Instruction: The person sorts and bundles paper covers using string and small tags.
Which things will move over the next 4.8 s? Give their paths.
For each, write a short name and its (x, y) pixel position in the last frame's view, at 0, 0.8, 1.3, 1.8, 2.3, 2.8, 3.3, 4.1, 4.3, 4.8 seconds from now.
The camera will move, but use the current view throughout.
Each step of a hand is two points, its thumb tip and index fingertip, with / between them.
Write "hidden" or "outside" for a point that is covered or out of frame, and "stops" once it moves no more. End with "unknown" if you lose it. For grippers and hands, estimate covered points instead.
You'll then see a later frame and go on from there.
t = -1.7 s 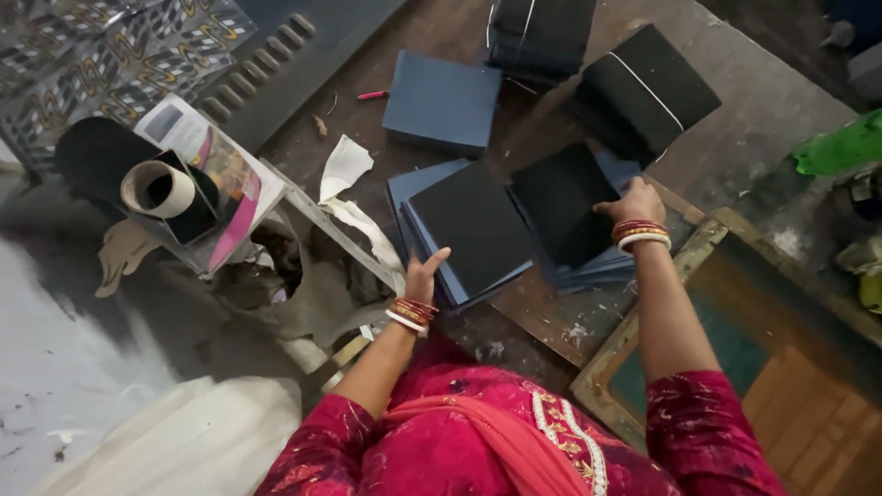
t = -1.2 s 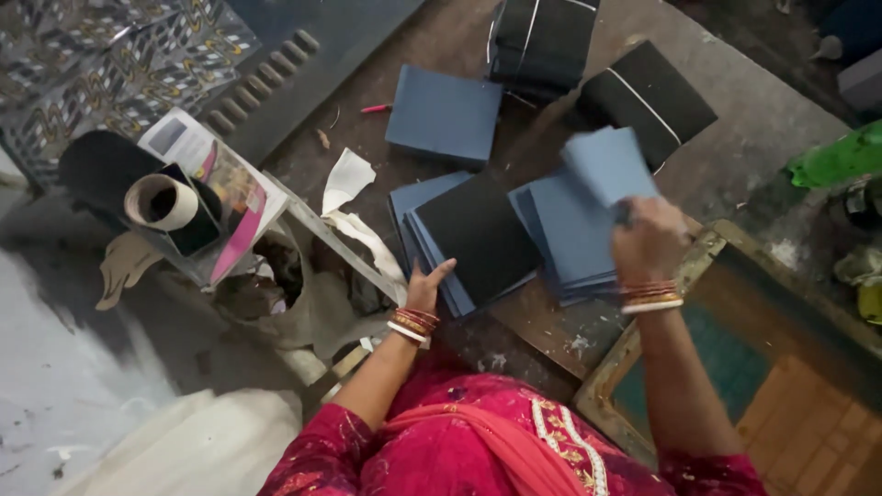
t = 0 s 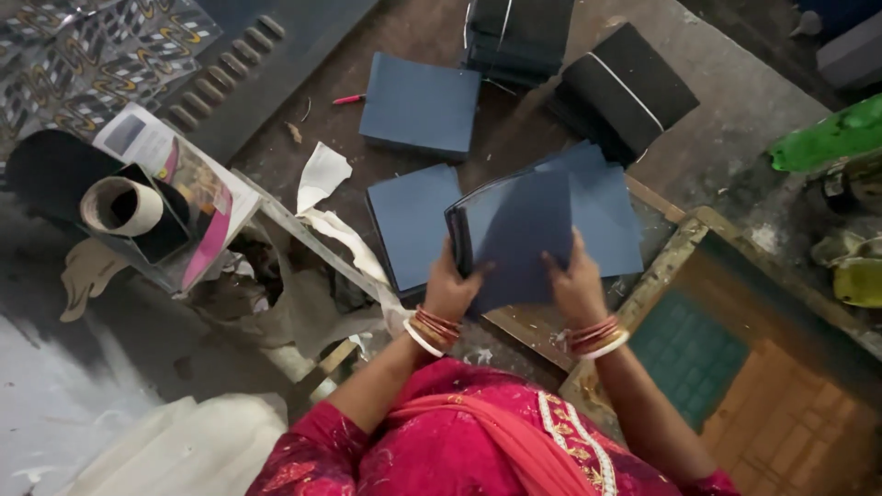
handful of blue and black paper covers: (510, 241) (481, 251) (479, 254) (485, 260) (467, 259) (470, 262) (485, 257) (467, 261) (491, 262) (478, 275)
left hand: (482, 266)/(464, 232) (454, 264)/(464, 261) (453, 266)/(458, 258) (463, 274)/(469, 265) (445, 264)/(459, 263) (444, 263)/(452, 266) (451, 279)/(469, 264) (445, 264)/(453, 264) (456, 265)/(465, 260) (460, 280)/(471, 270)
right hand: (545, 255)/(571, 221) (624, 214)/(641, 186) (613, 220)/(620, 201) (547, 238)/(552, 223) (609, 201)/(617, 188) (569, 216)/(569, 196) (520, 243)/(535, 216) (596, 210)/(597, 188) (550, 222)/(560, 202) (518, 258)/(535, 222)

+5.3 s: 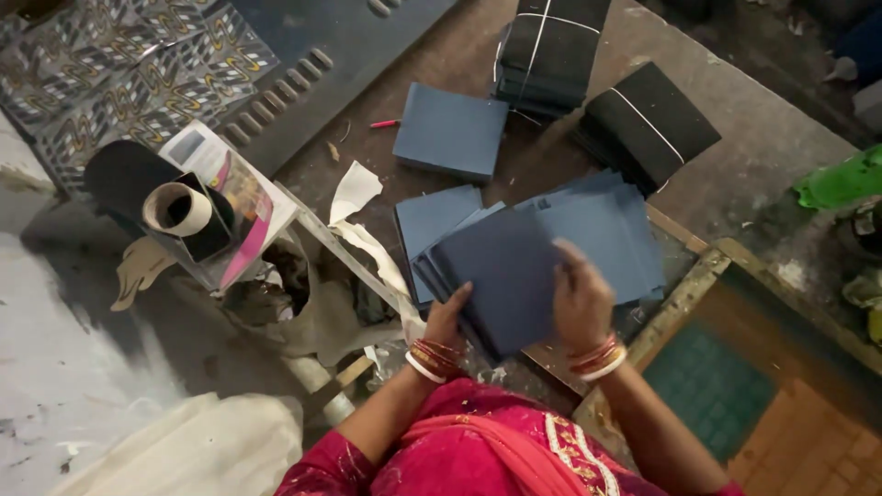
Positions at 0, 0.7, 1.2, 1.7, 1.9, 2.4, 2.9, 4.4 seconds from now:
right hand: (565, 264)/(565, 239) (594, 253)/(591, 228) (553, 255)/(562, 229) (531, 270)/(535, 253) (561, 242)/(573, 221) (649, 225)/(649, 197) (562, 258)/(576, 236) (609, 235)/(617, 224)

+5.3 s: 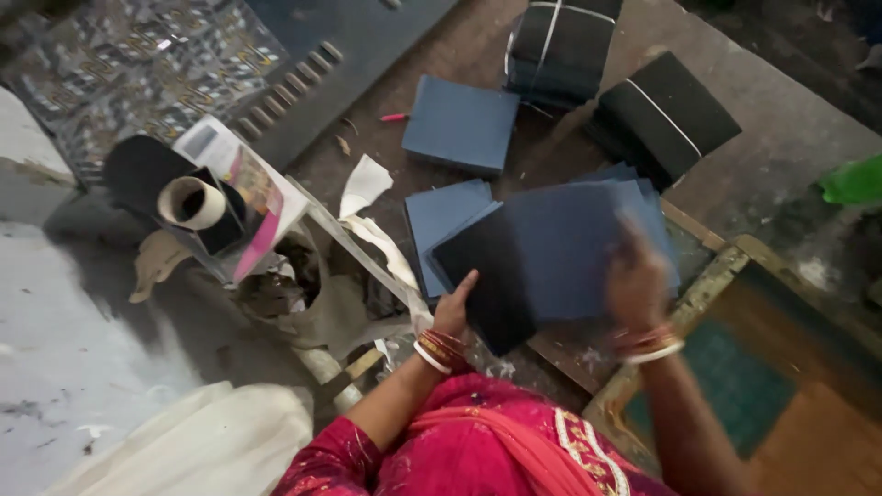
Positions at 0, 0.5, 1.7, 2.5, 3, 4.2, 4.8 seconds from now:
handful of blue and black paper covers: (489, 280) (506, 279) (524, 278) (513, 279) (520, 279) (531, 283) (529, 285)
left hand: (484, 299)/(481, 274) (488, 279)/(491, 278) (497, 279)/(512, 290) (476, 280)/(485, 295) (508, 288)/(501, 291) (501, 317)/(498, 283) (500, 286)/(507, 277)
right hand: (606, 256)/(608, 223) (564, 272)/(566, 243) (556, 277)/(577, 247) (737, 233)/(749, 207) (697, 237)/(706, 223) (601, 287)/(614, 273) (579, 272)/(595, 251)

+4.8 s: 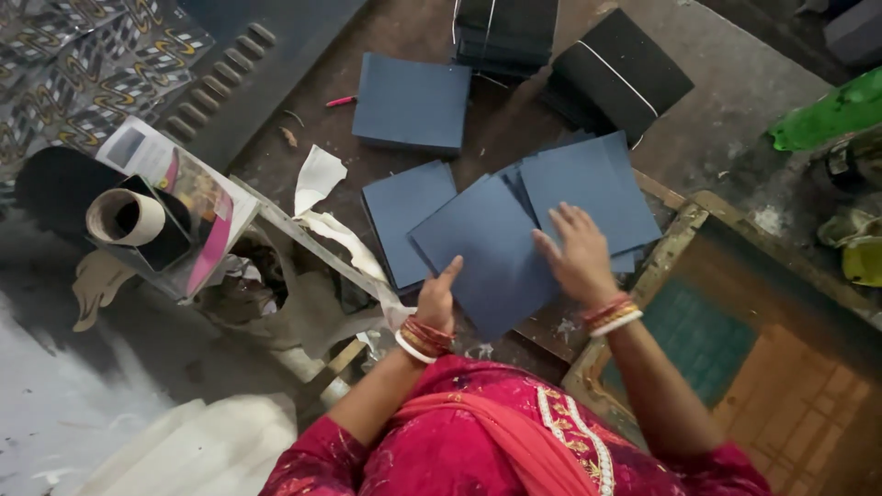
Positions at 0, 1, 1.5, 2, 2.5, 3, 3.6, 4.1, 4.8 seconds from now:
handful of blue and black paper covers: (487, 256) (479, 252) (469, 252) hidden hidden hidden hidden hidden hidden
thick stack of blue paper covers: (586, 200) (586, 200) (586, 200) (586, 200) (559, 209) (542, 218) (367, 227) (411, 204) (395, 207)
left hand: (457, 261)/(463, 250) (445, 264)/(444, 243) (442, 256)/(451, 255) (462, 250)/(465, 237) (537, 214)/(516, 214) (520, 237)/(508, 213) (404, 252)/(351, 184) (417, 240)/(378, 192) (392, 249)/(353, 194)
right hand: (534, 239)/(549, 214) (563, 227)/(568, 213) (624, 195)/(618, 173) (599, 212)/(602, 192) (598, 192)/(635, 184) (570, 227)/(569, 211) (461, 242)/(473, 149) (469, 225)/(470, 182) (471, 220)/(482, 175)

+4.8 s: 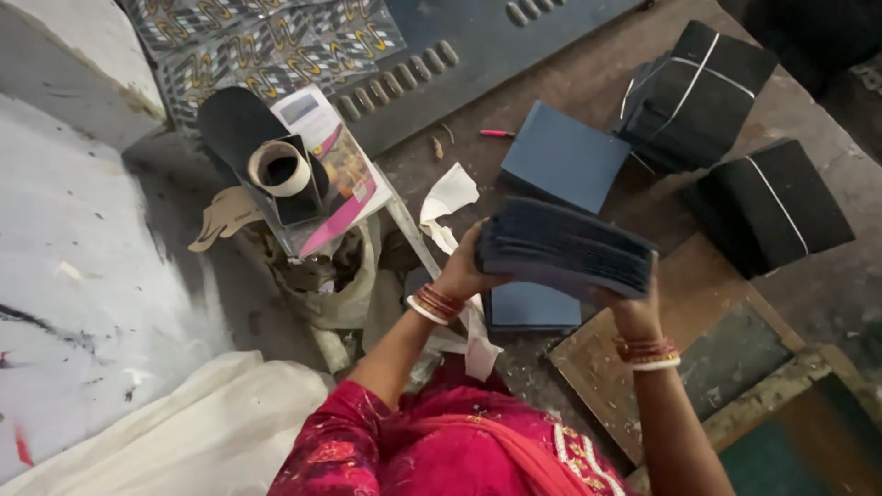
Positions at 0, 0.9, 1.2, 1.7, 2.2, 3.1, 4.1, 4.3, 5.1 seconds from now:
thick stack of blue paper covers: (566, 251) (545, 256) (582, 140) (595, 175) (589, 131) stops
left hand: (509, 279)/(490, 216) (501, 269)/(497, 216) (529, 161)/(522, 120) (537, 185)/(516, 170) (616, 244)/(625, 235) (662, 343)/(655, 327) (637, 425)/(636, 422) (635, 438)/(635, 435) (607, 416)/(610, 407)
right hand: (595, 282)/(622, 245) (580, 292)/(588, 253) (608, 187)/(617, 156) (625, 235)/(631, 242) outside outside unknown

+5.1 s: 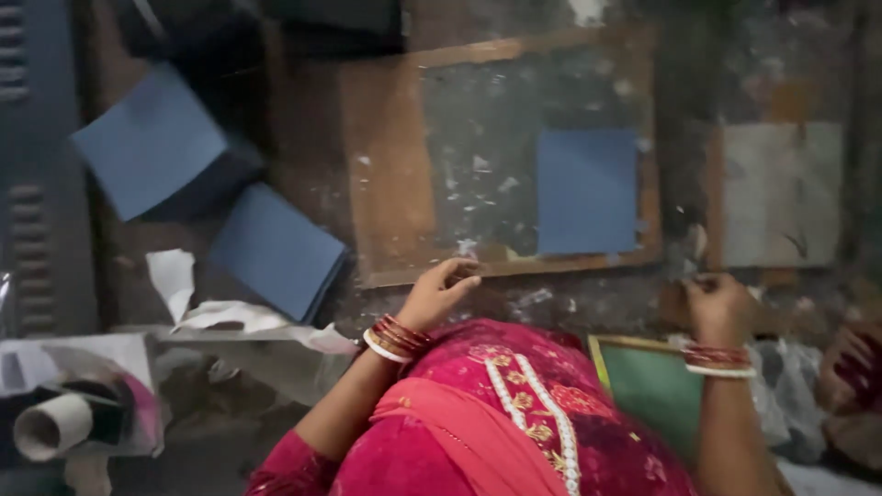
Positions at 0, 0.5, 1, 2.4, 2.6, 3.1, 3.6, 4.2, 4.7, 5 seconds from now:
black paper bundle tied with a single string: (338, 25) (338, 25) outside (374, 175) (383, 171) (400, 183) (396, 191) (406, 185) (417, 181) (416, 184)
small reddish cutting blade: hidden (586, 139) (466, 55) (418, 161) (402, 167) (408, 189) (408, 206) (400, 201) stops
left hand: (473, 280)/(474, 265) (384, 96)/(385, 88) outside (347, 187)/(348, 180) (355, 181)/(351, 185) (394, 217)/(390, 215) (393, 210)/(385, 204) (403, 206)/(395, 203) stops
right hand: (684, 280)/(700, 282) (593, 152)/(601, 142) (472, 51)/(473, 46) (427, 165)/(426, 163) (413, 171)/(412, 168) (412, 197)/(416, 193) (409, 211)/(417, 205) (405, 207)/(412, 203) stops

